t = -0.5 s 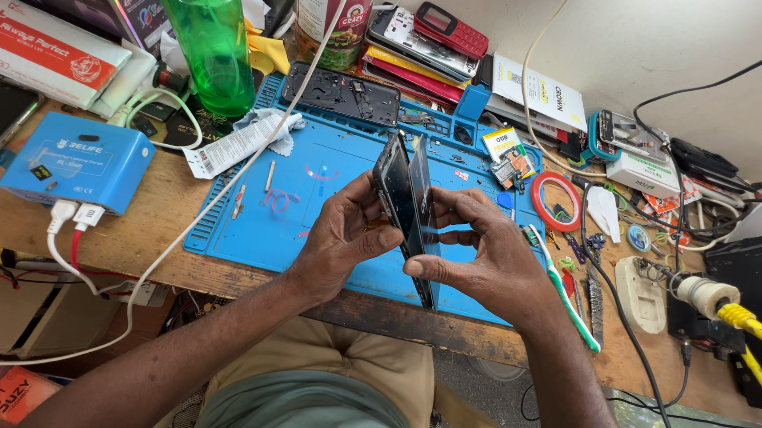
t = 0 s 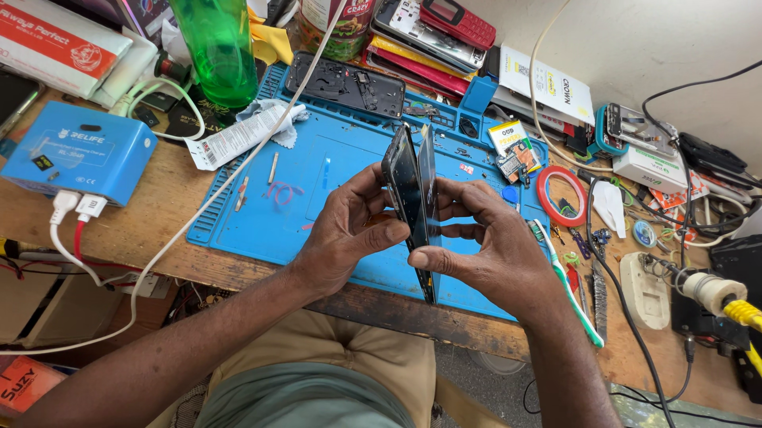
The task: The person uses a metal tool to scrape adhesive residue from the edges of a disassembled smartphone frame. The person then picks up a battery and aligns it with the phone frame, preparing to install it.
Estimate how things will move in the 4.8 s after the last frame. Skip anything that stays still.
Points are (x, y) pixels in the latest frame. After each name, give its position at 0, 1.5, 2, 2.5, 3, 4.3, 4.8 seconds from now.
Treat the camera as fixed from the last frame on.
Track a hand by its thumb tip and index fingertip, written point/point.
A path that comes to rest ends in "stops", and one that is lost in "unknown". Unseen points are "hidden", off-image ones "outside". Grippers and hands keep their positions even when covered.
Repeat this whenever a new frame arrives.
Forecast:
smartphone frame with black CROWN screen: (417, 204) (421, 201) (416, 215) (433, 207) (426, 196) (453, 166) (447, 176)
left hand: (402, 232)/(415, 178) (414, 224)/(419, 166) (406, 226)/(417, 172) (415, 209)/(429, 169) (424, 148)/(434, 117) (420, 205)/(426, 149) (442, 127)/(452, 119)
right hand: (409, 264)/(421, 187) (411, 262)/(429, 176) (406, 259)/(430, 191) (406, 231)/(447, 180) (445, 204)/(459, 172) (459, 208)/(475, 167) (478, 180)/(486, 162)

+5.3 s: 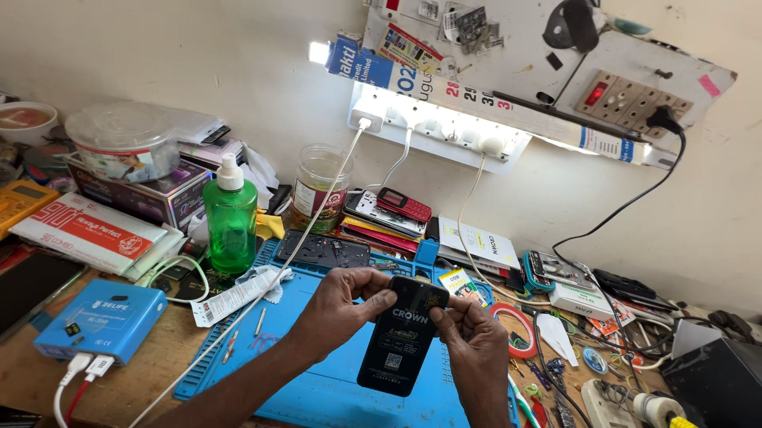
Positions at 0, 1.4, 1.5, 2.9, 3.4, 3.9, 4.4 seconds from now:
smartphone frame with black CROWN screen: (402, 335) (391, 353) (390, 353) (380, 365) (377, 363) (375, 349) (368, 344)
left hand: (394, 296)/(399, 289) (395, 312)/(404, 297) (388, 299)/(404, 296) (373, 304)/(392, 294) (367, 301)/(386, 294) (372, 307)/(383, 287) (393, 306)/(396, 276)
right hand: (433, 311)/(435, 300) (429, 310)/(423, 301) (428, 309)/(423, 301) (417, 315)/(412, 310) (416, 314)/(410, 311) (423, 314)/(418, 310) (412, 328)/(414, 323)

